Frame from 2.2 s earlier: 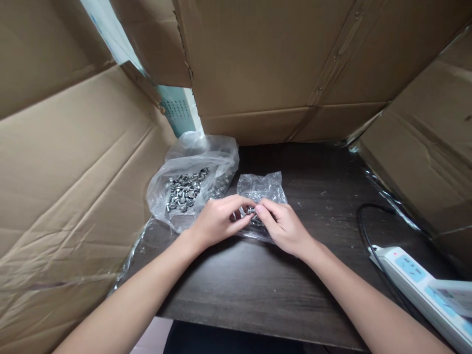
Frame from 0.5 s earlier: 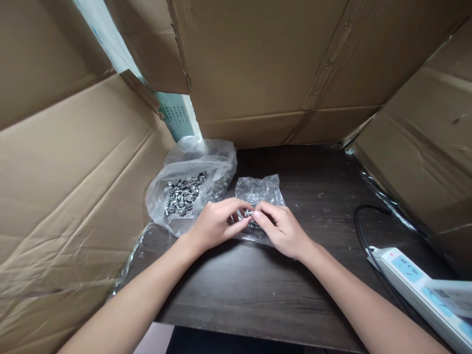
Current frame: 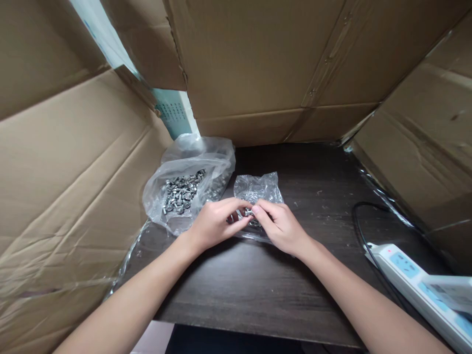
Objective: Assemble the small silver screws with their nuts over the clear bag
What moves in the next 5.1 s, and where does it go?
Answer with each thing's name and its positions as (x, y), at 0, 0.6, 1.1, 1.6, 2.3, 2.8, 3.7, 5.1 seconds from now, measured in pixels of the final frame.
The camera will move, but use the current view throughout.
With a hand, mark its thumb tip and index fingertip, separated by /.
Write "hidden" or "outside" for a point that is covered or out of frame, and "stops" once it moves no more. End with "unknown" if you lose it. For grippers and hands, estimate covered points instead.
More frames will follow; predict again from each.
left hand: (251, 216)/(252, 210) (250, 215)/(251, 209) (250, 215)/(253, 208) (247, 212)/(251, 204) (250, 214)/(254, 207) (250, 214)/(254, 206) (246, 208)/(248, 199) (250, 215)/(250, 208)
right hand: (253, 207)/(261, 223) (251, 209)/(256, 222) (252, 208)/(253, 219) (254, 209)/(253, 208) (256, 206)/(253, 211) (257, 204)/(254, 211) (258, 213)/(251, 191) (254, 205)/(254, 214)

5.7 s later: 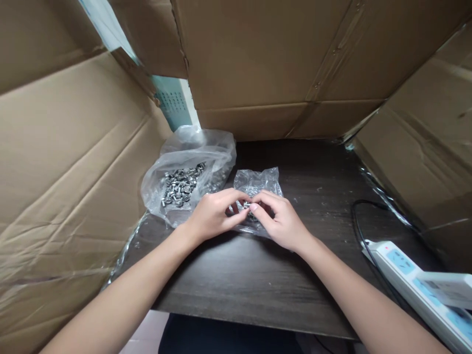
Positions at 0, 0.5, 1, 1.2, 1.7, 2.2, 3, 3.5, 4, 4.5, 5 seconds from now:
left hand: (248, 210)/(250, 204) (250, 214)/(249, 208) (249, 214)/(248, 208) (246, 213)/(246, 209) (242, 211)/(243, 208) (248, 209)/(247, 207) (245, 209)/(248, 205) (239, 206)/(242, 202) (242, 205)/(243, 202) (242, 207)/(243, 203) (244, 209)/(243, 207)
right hand: (252, 205)/(252, 213) (254, 201)/(258, 218) (253, 205)/(255, 217) (252, 206)/(251, 214) (247, 209)/(244, 211) (252, 207)/(252, 212) (250, 209)/(250, 212) (247, 207)/(242, 204) (248, 207)/(245, 205) (247, 207)/(245, 209) (249, 204)/(253, 214)

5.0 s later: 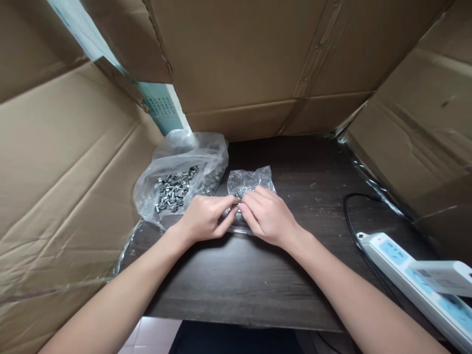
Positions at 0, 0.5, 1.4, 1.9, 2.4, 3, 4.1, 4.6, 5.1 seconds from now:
small silver screw with nut: (239, 204) (244, 204) (238, 204) (239, 206) (239, 204) (240, 201) (240, 199) (242, 196) (242, 194)
left hand: (236, 208)/(235, 207) (239, 209)/(240, 207) (236, 208)/(238, 206) (238, 211)/(240, 208) (236, 210)/(238, 208) (240, 206)/(242, 201) (243, 202)/(243, 197) (242, 199)/(243, 193) (238, 201)/(243, 191)
right hand: (240, 203)/(246, 213) (245, 208)/(247, 214) (241, 206)/(244, 215) (242, 204)/(246, 217) (243, 204)/(247, 212) (246, 202)/(246, 208) (246, 194)/(245, 197) (247, 193)/(243, 192) (248, 196)/(243, 192)

